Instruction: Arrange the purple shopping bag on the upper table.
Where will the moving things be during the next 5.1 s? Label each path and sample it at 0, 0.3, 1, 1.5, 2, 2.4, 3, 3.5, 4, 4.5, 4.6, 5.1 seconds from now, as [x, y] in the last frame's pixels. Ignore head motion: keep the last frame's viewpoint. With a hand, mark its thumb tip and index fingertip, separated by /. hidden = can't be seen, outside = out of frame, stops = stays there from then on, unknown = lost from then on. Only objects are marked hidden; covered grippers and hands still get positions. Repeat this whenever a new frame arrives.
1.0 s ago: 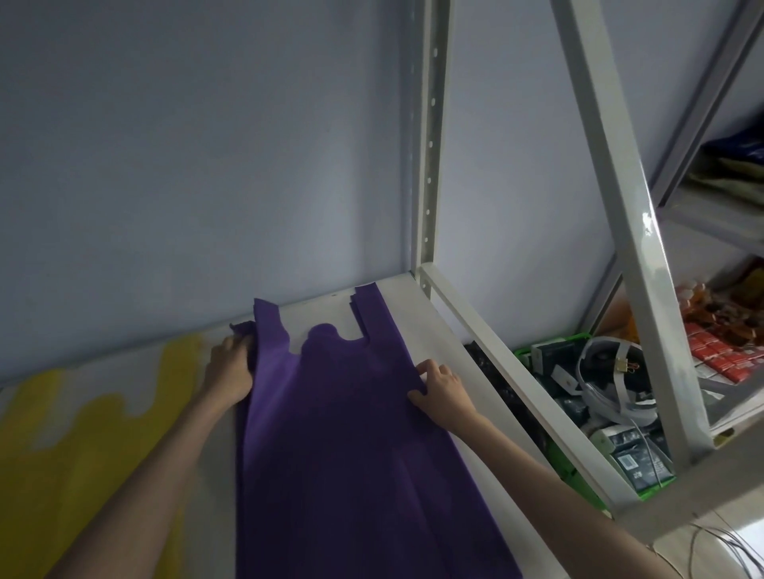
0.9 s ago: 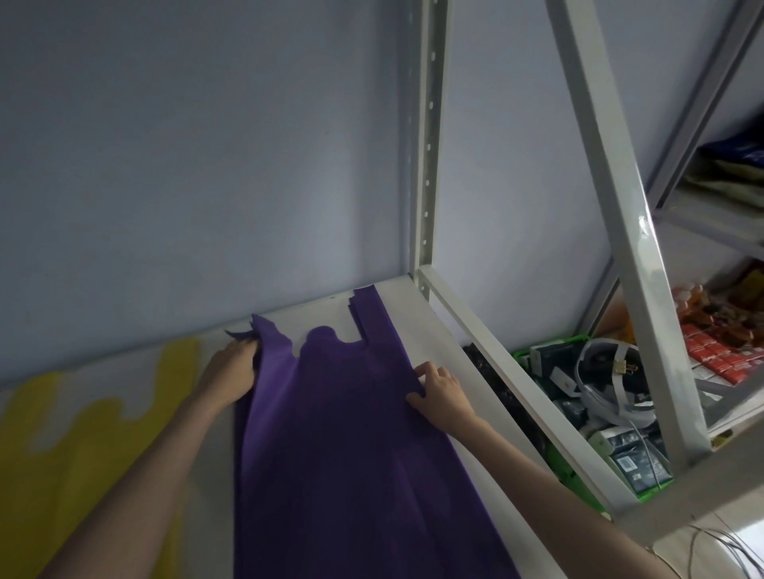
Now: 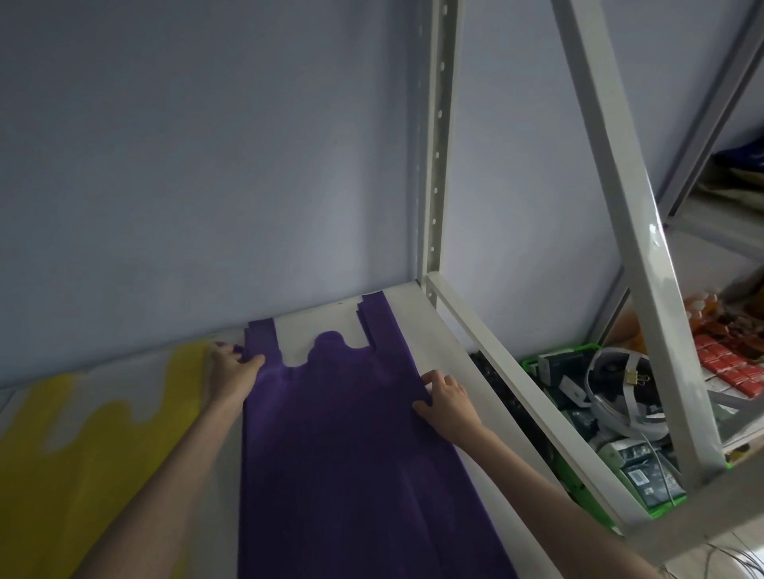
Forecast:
stack of purple shopping bags: [350, 466] [350, 466] [350, 465] [350, 465] [355, 474] [364, 472] [367, 481] [374, 471] [362, 458] [356, 448] stops
left hand: [262, 358]/[243, 350] [247, 356]/[219, 349] [265, 375]/[260, 377] [310, 366]/[297, 348] [324, 385]/[303, 363] outside outside outside outside/[243, 562] outside outside outside
right hand: [415, 398]/[420, 375] [414, 397]/[421, 375] [415, 392]/[423, 379] [416, 391]/[426, 379] [416, 391]/[427, 383] [405, 356]/[416, 361] [405, 353]/[413, 352] [404, 350]/[413, 345] [403, 342]/[404, 330] [401, 337]/[404, 321] [403, 338]/[404, 323] [402, 347]/[407, 339]

